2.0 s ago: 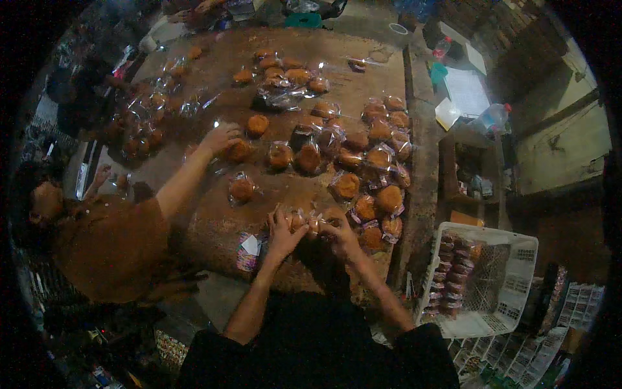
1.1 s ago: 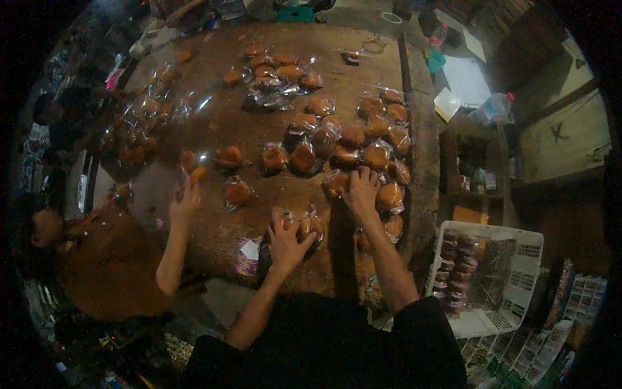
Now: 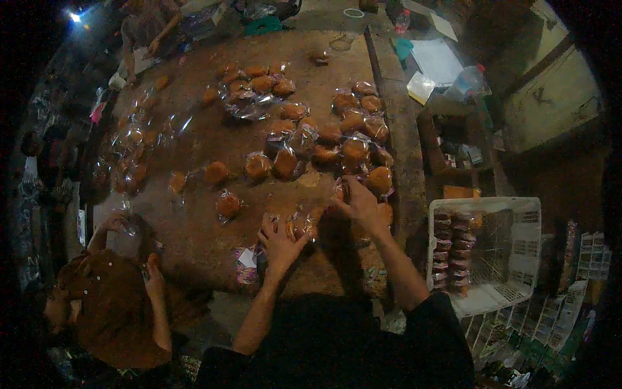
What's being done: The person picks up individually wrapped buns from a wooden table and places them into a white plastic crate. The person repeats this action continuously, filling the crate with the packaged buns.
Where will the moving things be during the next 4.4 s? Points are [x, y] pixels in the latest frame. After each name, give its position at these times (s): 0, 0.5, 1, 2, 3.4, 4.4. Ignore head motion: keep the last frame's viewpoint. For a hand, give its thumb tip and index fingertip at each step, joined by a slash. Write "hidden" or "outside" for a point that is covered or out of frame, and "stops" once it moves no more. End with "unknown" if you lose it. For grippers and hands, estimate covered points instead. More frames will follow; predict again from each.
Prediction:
row of wrapped buns: [287, 227] [300, 222] [294, 222] [501, 223] [478, 236] [483, 237]
wrapped bun: [303, 226] [313, 223] [312, 224] [510, 241] hidden hidden
wrapped bun: [342, 192] [349, 224] [328, 227] [512, 256] hidden hidden
wrapped bun: [362, 233] [362, 233] [362, 233] [362, 233] [362, 233] [316, 222]
wrapped bun: [385, 214] [385, 214] [385, 214] [385, 214] [385, 214] [368, 216]
left hand: [309, 236]/[283, 216] [318, 234]/[291, 208] [293, 222]/[271, 209] [490, 234]/[511, 187] [330, 198]/[323, 181] [311, 225]/[307, 213]
right hand: [337, 202]/[346, 184] [337, 228]/[344, 218] [328, 226]/[336, 218] [503, 249]/[512, 249] [473, 261]/[480, 256] [370, 225]/[374, 207]

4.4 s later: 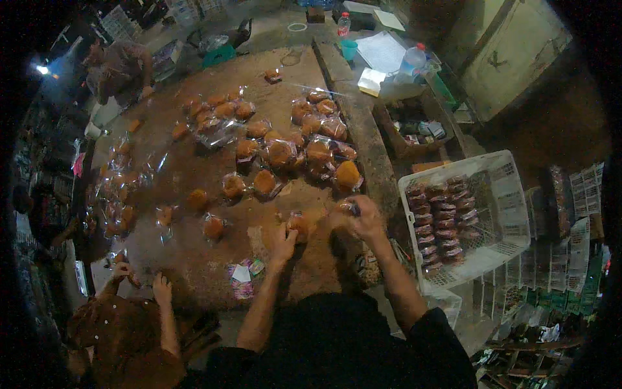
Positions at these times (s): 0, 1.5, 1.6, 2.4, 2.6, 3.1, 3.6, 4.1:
row of wrapped buns: [463, 202] [464, 201] [460, 201] [453, 197] [451, 197] [453, 197] [449, 204] [454, 206]
wrapped bun: [296, 227] [491, 267] [492, 264] hidden hidden hidden hidden hidden
wrapped bun: [345, 211] [489, 284] [490, 281] [469, 245] [466, 247] [461, 247] hidden hidden
left hand: [294, 232]/[289, 222] [457, 240]/[480, 235] [457, 238]/[477, 235] [456, 222]/[477, 221] [456, 227]/[475, 231] [456, 228]/[476, 231] [369, 157]/[362, 141] [344, 195]/[339, 180]
right hand: [350, 219]/[349, 201] [472, 271]/[492, 273] [475, 268]/[494, 269] [466, 247]/[478, 242] [466, 248]/[477, 246] [460, 254]/[465, 252] [460, 226]/[467, 225] [461, 179]/[466, 175]

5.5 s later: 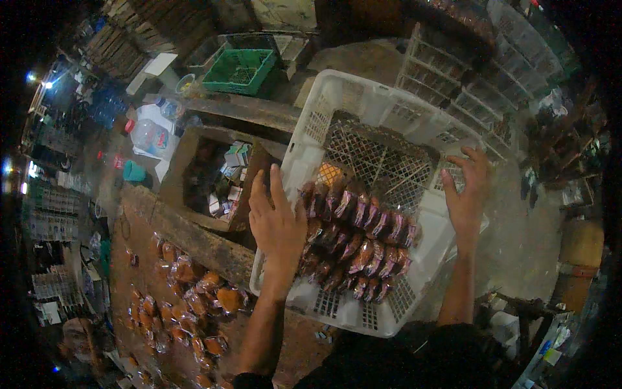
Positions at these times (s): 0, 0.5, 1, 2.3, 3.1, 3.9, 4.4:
row of wrapped buns: [352, 205] [352, 205] [352, 205] [352, 205] [344, 199] [349, 191] [352, 208]
left hand: [300, 204]/[273, 167] [318, 208]/[287, 171] [318, 207]/[291, 172] [360, 226]/[351, 192] [391, 246]/[409, 232] [410, 233]/[416, 215] [314, 226]/[289, 195]
right hand: [445, 172]/[453, 160] [443, 171]/[451, 159] [441, 169]/[450, 159] [436, 167]/[445, 155] [436, 163]/[444, 153] [445, 162]/[450, 154] [444, 165]/[449, 157]

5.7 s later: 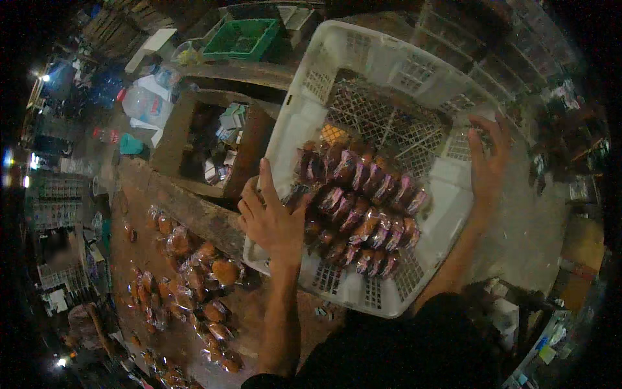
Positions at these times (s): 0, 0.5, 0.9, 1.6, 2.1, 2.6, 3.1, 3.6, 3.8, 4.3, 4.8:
left hand: [307, 197]/[262, 163] [317, 205]/[279, 169] [325, 210]/[282, 171] [349, 229]/[338, 187] [378, 236]/[360, 195] [390, 248]/[414, 223] [390, 241]/[403, 218] [341, 193]/[338, 186] [342, 188]/[335, 173] [225, 347]/[219, 346] [216, 346]/[214, 351]
right hand: [469, 130]/[473, 119] [468, 130]/[472, 119] [466, 128]/[471, 117] [461, 129]/[468, 118] [461, 128]/[467, 118] [466, 131]/[470, 121] [466, 134]/[470, 123] [360, 212]/[350, 194] [371, 161]/[368, 139] [411, 122]/[414, 107] [420, 132]/[420, 114]

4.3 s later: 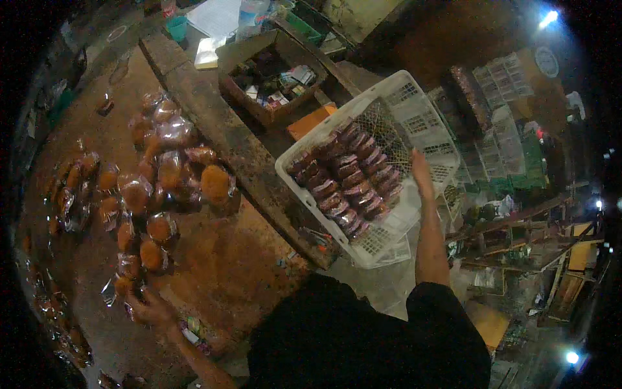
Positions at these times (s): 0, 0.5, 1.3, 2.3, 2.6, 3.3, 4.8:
empty clear plastic wrapper: hidden hidden hidden hidden [82, 209] [104, 301] [85, 286]
wrapped bun: [153, 101] [153, 101] [154, 98] [105, 173] [103, 179] [99, 193] [99, 193]
wrapped bun: [93, 160] [93, 160] [93, 160] [93, 160] [93, 160] [93, 160] [106, 148]
left hand: [141, 283]/[130, 281] [121, 284]/[113, 291] [117, 291]/[113, 287] [120, 290]/[116, 292] [117, 285]/[114, 288] stops
right hand: [402, 151]/[403, 146] [400, 163]/[401, 154] [150, 99]/[151, 84] [122, 171]/[112, 162] [104, 187]/[92, 185] [108, 283]/[99, 279] [102, 146]/[93, 129]

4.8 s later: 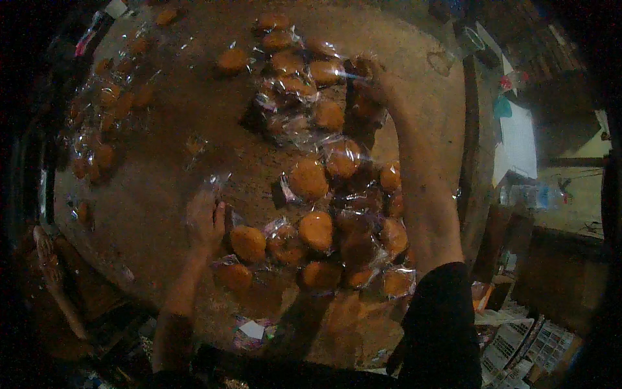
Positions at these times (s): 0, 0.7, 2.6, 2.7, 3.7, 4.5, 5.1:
wrapped bun: [365, 97] [393, 162] hidden hidden hidden hidden hidden
wrapped bun: hidden hidden [322, 333] [322, 333] [291, 317] [296, 314] [302, 313]
wrapped bun: hidden hidden [356, 322] [354, 319] [353, 319] [336, 302] [313, 302]
left hand: [220, 204]/[215, 194] [212, 185]/[204, 171] [283, 247]/[271, 229] [283, 242]/[271, 224] [293, 309]/[290, 297] [301, 302]/[287, 279] [314, 308]/[290, 280]
right hand: [356, 83]/[365, 58] [381, 168]/[382, 144] [371, 313]/[381, 300] [360, 314]/[369, 301] [338, 328]/[351, 314] [339, 311]/[351, 290] [342, 303]/[349, 290]

